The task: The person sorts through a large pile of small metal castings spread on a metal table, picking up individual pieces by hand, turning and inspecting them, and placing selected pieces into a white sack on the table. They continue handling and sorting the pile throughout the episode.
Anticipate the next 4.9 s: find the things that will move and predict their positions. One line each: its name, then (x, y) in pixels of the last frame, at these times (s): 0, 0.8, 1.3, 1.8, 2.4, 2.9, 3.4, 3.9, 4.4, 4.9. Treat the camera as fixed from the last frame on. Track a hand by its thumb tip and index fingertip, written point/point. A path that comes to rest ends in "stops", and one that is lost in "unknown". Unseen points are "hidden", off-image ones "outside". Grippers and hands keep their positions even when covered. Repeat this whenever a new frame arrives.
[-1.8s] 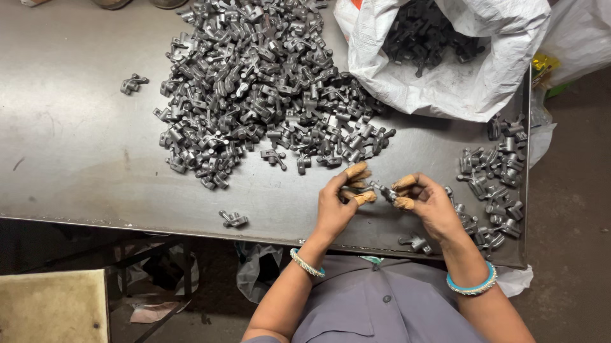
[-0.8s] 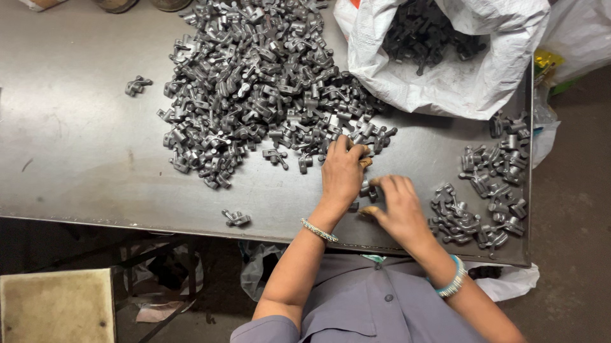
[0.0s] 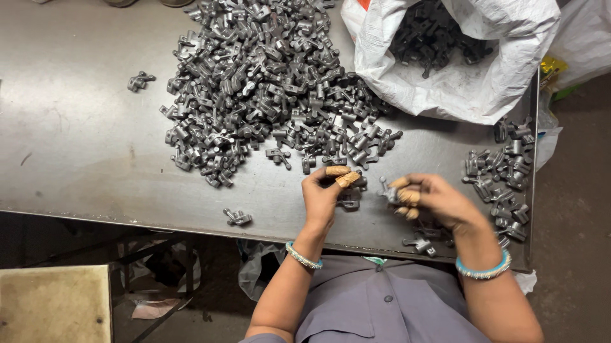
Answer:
small metal casting: (349, 203) (349, 203) (349, 203) (347, 198) (383, 194) hidden hidden hidden hidden hidden
small metal casting: hidden hidden hidden hidden hidden (353, 158) (381, 201) (399, 199) (411, 166) hidden
small metal casting: hidden hidden hidden hidden hidden hidden (343, 176) (357, 185) (372, 194) (373, 191)
left hand: (349, 177)/(348, 169) (357, 188)/(364, 176) (326, 177)/(335, 171) (323, 190)/(332, 159) (336, 188)/(331, 162) (341, 190)/(341, 150) (349, 184)/(343, 166) (380, 205)/(379, 194) (351, 190)/(352, 187) (354, 195)/(355, 170)
right hand: (400, 193)/(391, 189) (398, 203)/(399, 189) (402, 187)/(399, 177) (349, 209)/(353, 189) (397, 187)/(388, 181) (361, 172)/(351, 156) (384, 208)/(378, 194) (418, 201)/(417, 185) (411, 174)/(410, 160) (376, 200)/(378, 183)

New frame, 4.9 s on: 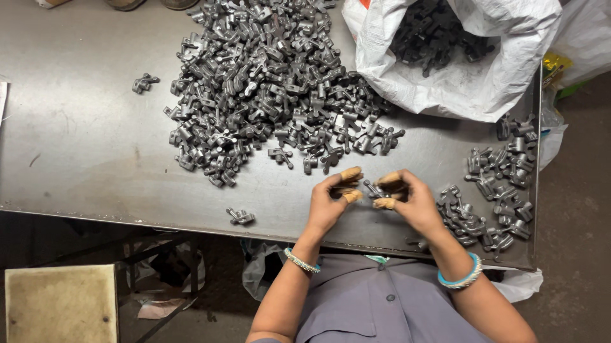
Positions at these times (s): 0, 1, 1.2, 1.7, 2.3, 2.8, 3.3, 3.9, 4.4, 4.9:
small metal casting: hidden (356, 150) (376, 164) (386, 185) hidden hidden hidden hidden hidden hidden
small metal casting: hidden hidden hidden (362, 165) (362, 165) (375, 169) (382, 184) (395, 172) hidden hidden
small metal casting: hidden hidden hidden hidden (361, 176) (361, 176) (361, 176) (361, 176) (364, 177) (393, 191)
left hand: (357, 194)/(357, 169) (326, 179)/(320, 149) (340, 187)/(330, 158) (371, 195)/(370, 178) (340, 176)/(336, 165) (351, 186)/(338, 162) (368, 196)/(368, 184) (363, 195)/(352, 175) (340, 162)/(340, 130) (349, 173)/(352, 148)
right hand: (379, 200)/(381, 182) (365, 156)/(354, 143) (381, 171)/(375, 158) (407, 185)/(405, 172) (383, 147)/(389, 128) (369, 164)/(376, 149) (395, 181)/(383, 166) (395, 158)/(396, 170) (360, 189)/(372, 168) (410, 196)/(399, 186)

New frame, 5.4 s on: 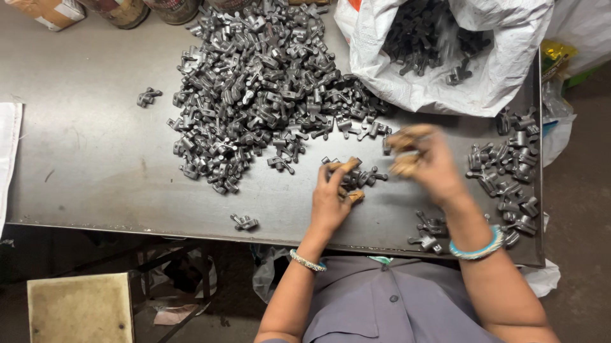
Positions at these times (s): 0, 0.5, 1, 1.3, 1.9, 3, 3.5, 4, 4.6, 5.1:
small metal casting: (372, 175) (387, 188) (398, 189) (408, 194) hidden hidden hidden hidden hidden hidden
small metal casting: hidden hidden (379, 180) (379, 180) (384, 184) (418, 128) hidden hidden hidden hidden
small metal casting: (330, 164) (335, 167) (360, 171) (362, 170) (362, 170) (362, 170) (377, 165) (387, 178) hidden hidden
small metal casting: hidden hidden (367, 190) (370, 191) (370, 191) (370, 191) (370, 191) (370, 191) (370, 191) (395, 187)
left hand: (360, 194)/(352, 162) (340, 195)/(325, 158) (355, 201)/(351, 164) (355, 201)/(347, 170) (349, 193)/(349, 173) (358, 196)/(351, 182) (348, 187)/(338, 165) (369, 190)/(371, 176) (318, 169)/(296, 127) (332, 188)/(324, 143)
right hand: (398, 165)/(407, 132) (391, 195)/(389, 170) (412, 190)/(406, 188) (412, 185)/(410, 187) (397, 183)/(397, 171) (419, 155)/(424, 136) (364, 172)/(366, 160) (406, 175)/(401, 168) (372, 188)/(378, 164) (414, 189)/(414, 170)

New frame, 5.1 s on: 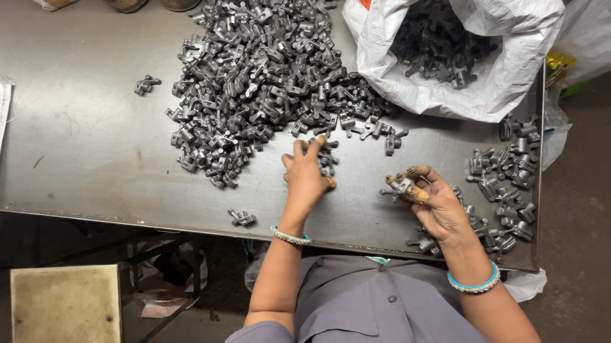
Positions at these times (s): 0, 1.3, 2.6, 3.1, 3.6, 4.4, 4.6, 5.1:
small metal casting: hidden (376, 194) (407, 178) hidden hidden hidden hidden hidden
small metal casting: hidden (370, 160) (370, 160) (367, 157) (395, 180) hidden hidden hidden
small metal casting: hidden hidden hidden hidden hidden (388, 171) (388, 178) (390, 192)
small metal casting: hidden hidden hidden hidden hidden (362, 178) (361, 178) (375, 174)
left hand: (331, 186)/(325, 140) (350, 182)/(349, 166) (356, 180)/(362, 180) (356, 185)/(347, 170) (376, 200)/(375, 179) (351, 193)/(348, 171) (352, 192)/(350, 167) (377, 201)/(379, 187)
right hand: (413, 191)/(414, 172) (382, 212)/(375, 195) (410, 177)/(409, 158) (377, 166)/(366, 150) (413, 185)/(405, 163) (388, 182)/(384, 155) (395, 185)/(382, 167) (404, 194)/(402, 186)

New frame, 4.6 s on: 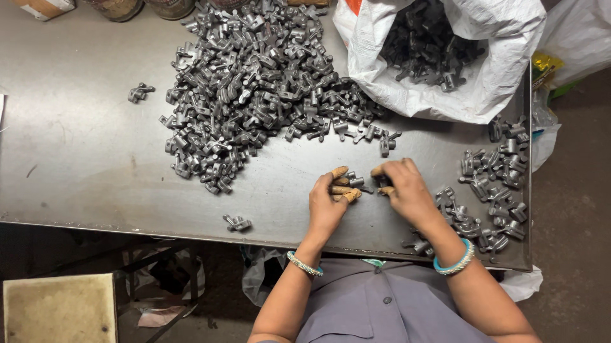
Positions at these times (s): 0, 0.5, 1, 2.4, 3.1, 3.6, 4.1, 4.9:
small metal casting: (382, 180) (385, 195) (401, 163) hidden hidden hidden hidden hidden
small metal casting: (355, 181) (369, 176) (369, 176) (388, 179) hidden hidden hidden hidden
small metal casting: (237, 224) (237, 224) (237, 224) (237, 224) (237, 224) (237, 224) (237, 224) (340, 220)
bunch of metal castings: hidden hidden (209, 173) (209, 173) (209, 173) (223, 169) (287, 175) (321, 166)
left hand: (347, 195)/(345, 170) (372, 203)/(374, 190) (360, 191)/(359, 183) (329, 197)/(315, 178) (255, 190)/(199, 161) (242, 200)/(207, 160) (310, 204)/(280, 164) (329, 187)/(307, 152)
right hand: (390, 187)/(376, 170) (398, 196)/(396, 188) (413, 168)/(413, 143) (395, 183)/(391, 177) (272, 164)/(260, 131) (257, 177)/(225, 143) (330, 186)/(300, 154) (357, 234)/(358, 219)

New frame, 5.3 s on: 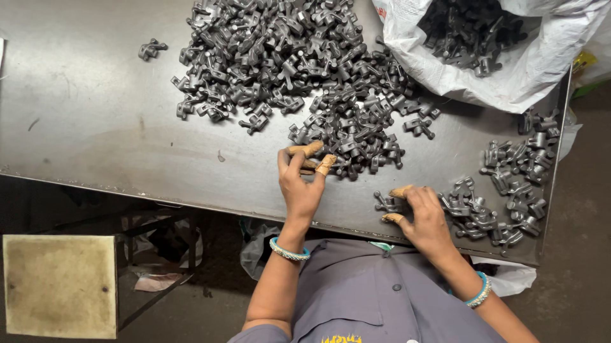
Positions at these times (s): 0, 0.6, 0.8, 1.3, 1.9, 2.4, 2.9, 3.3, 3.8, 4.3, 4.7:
small metal casting: (390, 203) (416, 193) (412, 187) hidden hidden hidden hidden hidden hidden hidden hidden
small metal casting: hidden hidden hidden (385, 156) (404, 181) (468, 70) hidden hidden hidden hidden hidden
small metal casting: hidden hidden hidden hidden hidden hidden (380, 159) (395, 178) hidden hidden hidden
small metal casting: hidden hidden hidden hidden hidden hidden hidden hidden hidden (400, 142) (396, 185)
left hand: (331, 161)/(319, 145) (385, 186)/(389, 178) (381, 184)/(384, 176) (369, 176)/(370, 168) (361, 162)/(391, 177) (357, 173)/(361, 173) (325, 168)/(344, 164) (345, 163)/(381, 175) (349, 167)/(369, 169) (358, 176)/(361, 167) (378, 176)/(381, 174)
right hand: (389, 216)/(395, 196) (417, 197)/(407, 190) (408, 193)/(402, 185) (392, 161)/(391, 140) (419, 183)/(415, 179) (432, 130)/(441, 114) (374, 171)/(376, 147) (405, 177)/(405, 173) (385, 148)/(393, 129) (395, 154)/(397, 128) (415, 182)/(406, 170)

